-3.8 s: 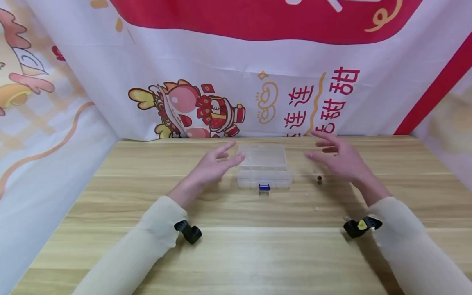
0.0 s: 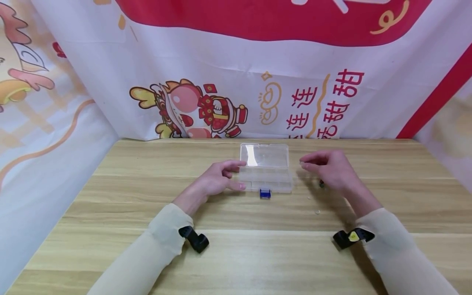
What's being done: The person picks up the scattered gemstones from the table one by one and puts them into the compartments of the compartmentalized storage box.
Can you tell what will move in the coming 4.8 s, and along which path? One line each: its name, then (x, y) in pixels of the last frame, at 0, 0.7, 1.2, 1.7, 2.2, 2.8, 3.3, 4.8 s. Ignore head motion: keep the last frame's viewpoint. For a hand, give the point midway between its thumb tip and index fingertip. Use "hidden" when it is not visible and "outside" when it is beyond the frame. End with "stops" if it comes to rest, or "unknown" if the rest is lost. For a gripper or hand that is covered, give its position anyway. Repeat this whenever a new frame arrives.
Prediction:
small clear gemstone: (302, 163) (290, 168) (289, 171) (288, 172) (288, 173) (288, 173) hidden hidden
right hand: (297, 162) (287, 168) (285, 171) (285, 172) (285, 173) (285, 174) (284, 174) (300, 168)

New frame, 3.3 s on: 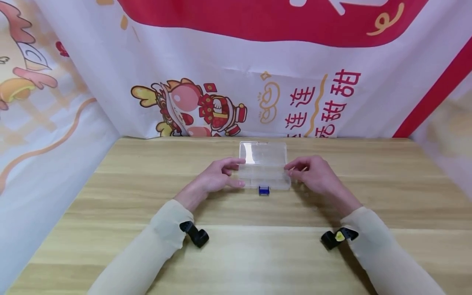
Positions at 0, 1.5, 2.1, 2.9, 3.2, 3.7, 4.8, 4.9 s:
dark red gemstone: (321, 178) (321, 178) (321, 178) (322, 178) (322, 177) (321, 177) (306, 163) (303, 161)
right hand: (283, 172) (298, 166) (315, 173) (317, 178) (317, 178) (316, 177) (300, 164) (298, 162)

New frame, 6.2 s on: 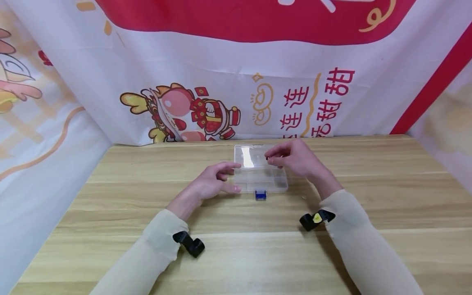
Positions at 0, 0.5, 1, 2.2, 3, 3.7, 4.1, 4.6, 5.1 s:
dark red gemstone: (267, 158) (265, 160) (266, 166) (267, 171) stops
right hand: (264, 159) (262, 161) (264, 166) (264, 172) stops

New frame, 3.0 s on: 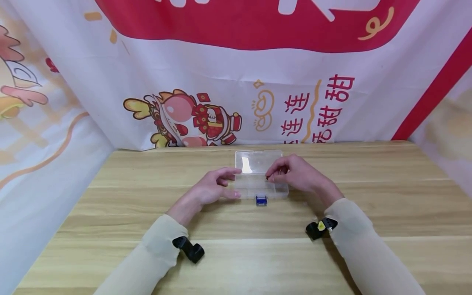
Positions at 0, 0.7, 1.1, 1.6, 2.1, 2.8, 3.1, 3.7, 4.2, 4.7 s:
right hand: (265, 178) (265, 178) (265, 178) (265, 178) (266, 177) (301, 179) (312, 186) (313, 191) stops

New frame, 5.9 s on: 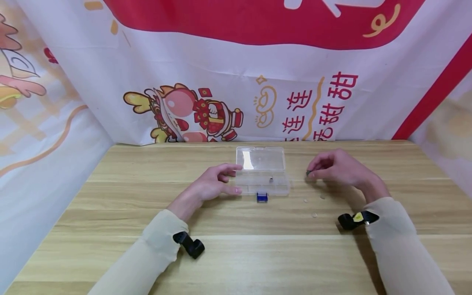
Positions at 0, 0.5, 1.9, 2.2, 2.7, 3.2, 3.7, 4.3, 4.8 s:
green gemstone: (308, 173) (294, 167) (263, 166) (260, 168) (260, 171) (259, 176) stops
right hand: (304, 174) (290, 168) (260, 167) (257, 168) (257, 171) (258, 177) stops

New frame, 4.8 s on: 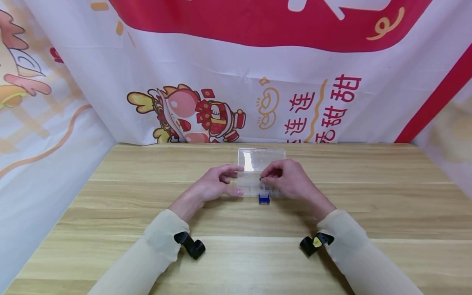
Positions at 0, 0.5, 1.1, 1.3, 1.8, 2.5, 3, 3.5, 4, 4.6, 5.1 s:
pale translucent gemstone: hidden hidden hidden hidden hidden (347, 230) (347, 230) (347, 230) (346, 229) (338, 215) (318, 197)
right hand: (259, 180) (259, 179) (260, 177) (262, 174) (286, 175) (309, 187) (325, 199) (339, 221) (341, 228) (333, 216) (315, 199)

